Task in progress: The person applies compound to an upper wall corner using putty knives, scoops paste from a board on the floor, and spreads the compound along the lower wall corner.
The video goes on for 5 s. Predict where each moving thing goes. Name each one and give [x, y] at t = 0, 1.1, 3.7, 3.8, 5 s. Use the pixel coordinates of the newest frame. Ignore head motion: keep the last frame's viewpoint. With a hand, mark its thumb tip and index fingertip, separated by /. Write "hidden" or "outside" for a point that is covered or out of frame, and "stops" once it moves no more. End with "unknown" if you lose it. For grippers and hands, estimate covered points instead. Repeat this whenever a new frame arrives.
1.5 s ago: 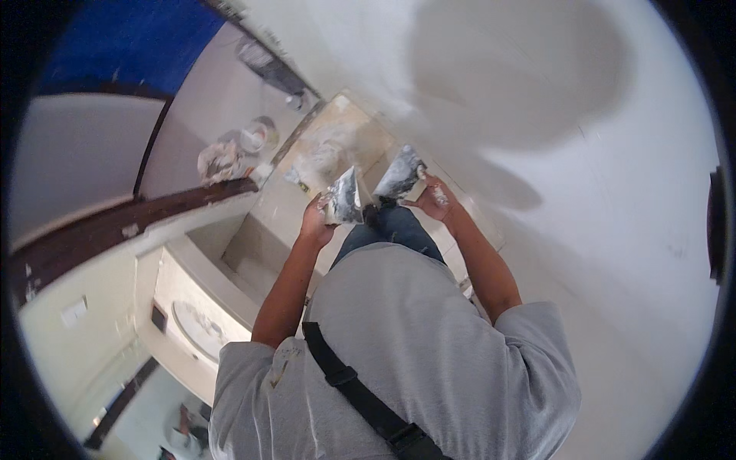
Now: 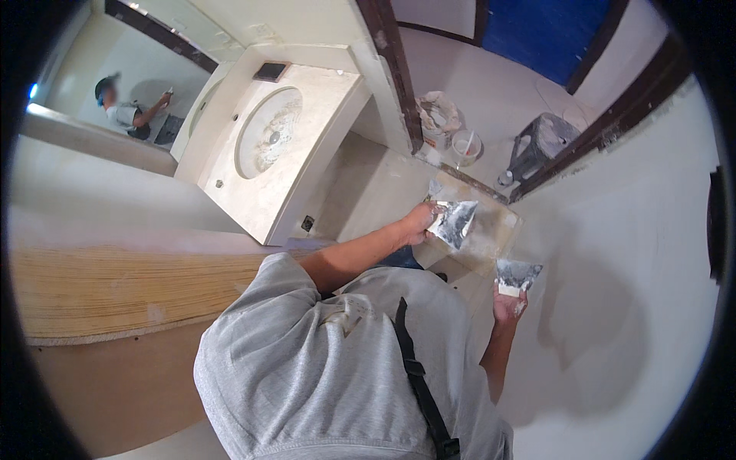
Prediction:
wide metal putty knife: [453, 222] [417, 148] [449, 194] [452, 192] [440, 180]
wide metal putty knife: [516, 277] [408, 128] [477, 194] [481, 192] [462, 181]
left hand: [443, 210]/[450, 211] [399, 147]/[405, 140] [145, 39]/[151, 19] [139, 39]/[145, 19] [420, 188]/[429, 179]
right hand: [525, 286]/[521, 273] [383, 140]/[392, 128] [483, 208]/[471, 185] [485, 208]/[473, 185] [464, 171]/[451, 151]

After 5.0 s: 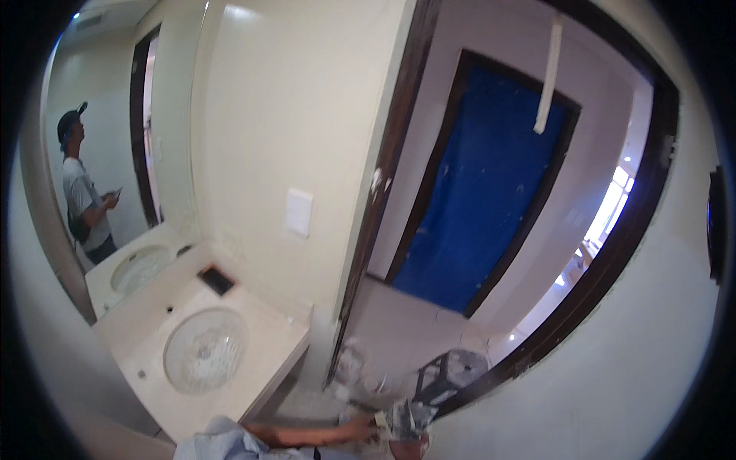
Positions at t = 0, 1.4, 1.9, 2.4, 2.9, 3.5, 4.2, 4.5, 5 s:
wide metal putty knife: [397, 420] [284, 372] [319, 381] [340, 357] [347, 354] [313, 366] [311, 373] [315, 378] [325, 381]
wide metal putty knife: [419, 419] outside [387, 416] [381, 418] [383, 428] [366, 443] [363, 450] [370, 440] [359, 388]
left hand: [383, 428]/[385, 420] [271, 375]/[269, 378] [304, 376]/[306, 372] [329, 358]/[328, 350] [328, 352]/[326, 343] [305, 364]/[307, 363] [303, 370]/[305, 369] [310, 374]/[311, 371] [320, 382]/[320, 378]
right hand: [419, 412]/[407, 400] outside [398, 419]/[393, 416] [382, 419]/[381, 418] [383, 428]/[384, 432] [370, 452]/[369, 446] [365, 455]/[365, 453] [374, 445]/[371, 446] [362, 395]/[362, 390]

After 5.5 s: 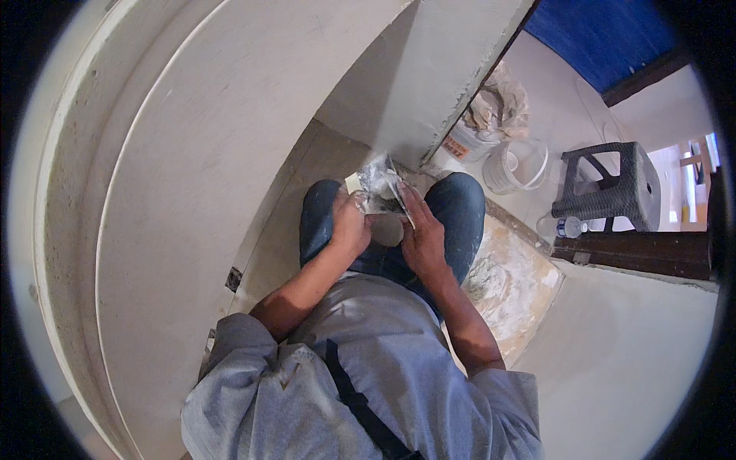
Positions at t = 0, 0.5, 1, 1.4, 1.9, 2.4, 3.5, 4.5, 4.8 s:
wide metal putty knife: [374, 184] [336, 159] [369, 174] [366, 175] [363, 167] [353, 177] [364, 203] [374, 213] [383, 177]
wide metal putty knife: [401, 200] [423, 189] [422, 175] [399, 182] [378, 196] [455, 160] hidden hidden [501, 1]
left hand: [363, 191]/[366, 178] [323, 166]/[325, 155] [346, 162]/[356, 156] [344, 163]/[356, 156] [340, 163]/[346, 154] [328, 195]/[323, 178] [351, 213]/[345, 194] [352, 214]/[346, 193] [358, 193]/[353, 172]
right hand: [411, 217]/[408, 186] [435, 195]/[426, 189] [447, 199]/[418, 178] [421, 207]/[390, 192] [408, 211]/[383, 197] [476, 161]/[476, 142] outside unknown

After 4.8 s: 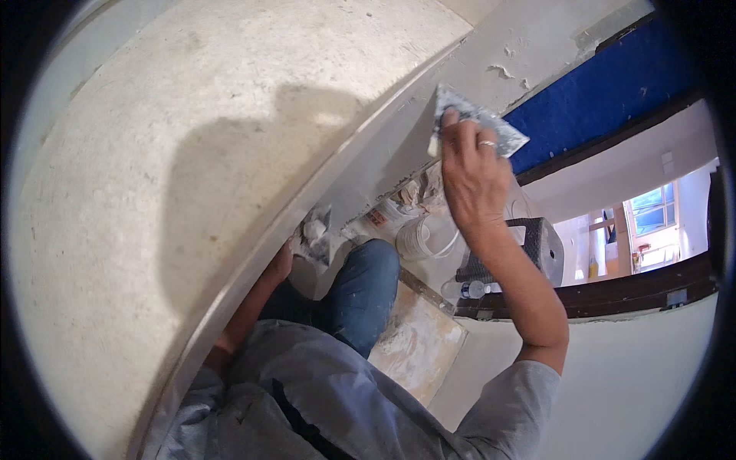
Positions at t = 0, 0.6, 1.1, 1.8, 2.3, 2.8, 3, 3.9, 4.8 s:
wide metal putty knife: [314, 235] [333, 242] [326, 242] [323, 248] [328, 252] stops
wide metal putty knife: [471, 124] [588, 40] [510, 99] [521, 80] [573, 27] [508, 62] [573, 2] [497, 85] [539, 32]
left hand: [288, 245]/[288, 224] [316, 259]/[312, 229] [300, 248]/[299, 233] [297, 250]/[297, 236] [299, 254]/[301, 239] [297, 252]/[297, 237] [300, 256]/[302, 242] stops
right hand: [460, 149]/[463, 118] [600, 78]/[595, 39] [492, 123]/[501, 89] [510, 96]/[517, 67] [585, 62]/[586, 31] [531, 88]/[537, 64] [585, 39]/[582, 11] [478, 92]/[488, 71] [543, 59]/[547, 32]

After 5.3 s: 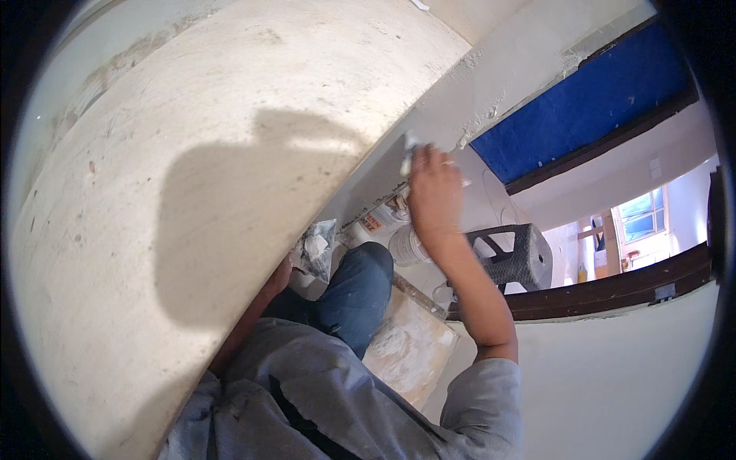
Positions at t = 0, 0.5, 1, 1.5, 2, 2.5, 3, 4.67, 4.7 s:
wide metal putty knife: [416, 156] [493, 79] [430, 150] [478, 102] [490, 98] [457, 135] [497, 83] [384, 191] [381, 193]
left hand: [278, 255]/[282, 239] [291, 257]/[294, 238] [283, 255]/[287, 239] [290, 255]/[291, 239] [286, 252]/[289, 239] [284, 255]/[285, 240] [293, 257]/[297, 241] [295, 235]/[304, 229] [297, 237]/[303, 227]
right hand: [427, 168]/[432, 145] [487, 96]/[493, 69] [440, 167]/[444, 146] [457, 112]/[470, 90] [502, 125]/[503, 96] [437, 147]/[444, 118] [507, 106]/[510, 86] [392, 209]/[395, 188] [389, 214]/[392, 191]

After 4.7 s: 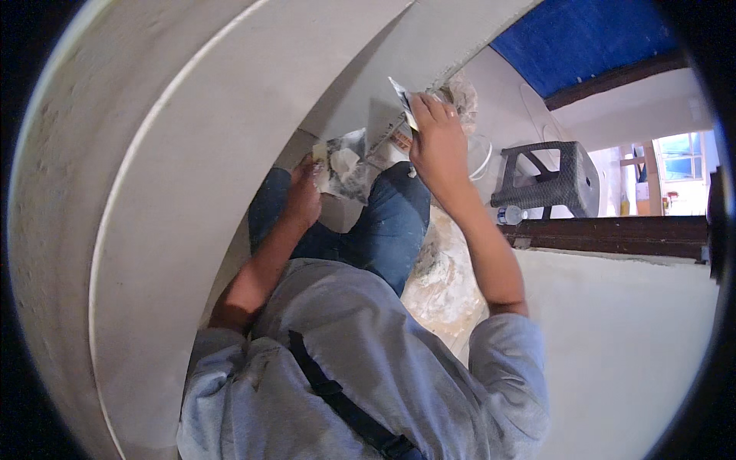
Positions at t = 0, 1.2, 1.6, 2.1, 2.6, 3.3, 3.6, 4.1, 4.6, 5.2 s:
wide metal putty knife: [342, 166] [344, 170] [346, 170] [338, 155] [326, 151] [438, 197] [463, 260] [452, 207] [440, 206] [437, 204]
wide metal putty knife: [406, 103] [427, 168] [437, 182] [384, 185] [383, 192] [440, 235] [470, 270] [462, 286] [411, 284] [425, 292]
left hand: [318, 167]/[324, 155] [329, 182]/[323, 156] [324, 172]/[321, 154] [318, 161]/[321, 150] [304, 155]/[309, 145] [424, 205]/[422, 194] [451, 256]/[456, 244] [440, 200]/[439, 195] [428, 199]/[429, 200] [426, 199]/[425, 200]
right hand: [418, 127]/[418, 101] [436, 173]/[430, 164] [443, 178]/[441, 168] [387, 195]/[381, 177] [407, 189]/[393, 183] [457, 243]/[448, 236] [477, 280]/[476, 270] [461, 291]/[465, 285] [407, 294]/[411, 280] [426, 304]/[426, 293]

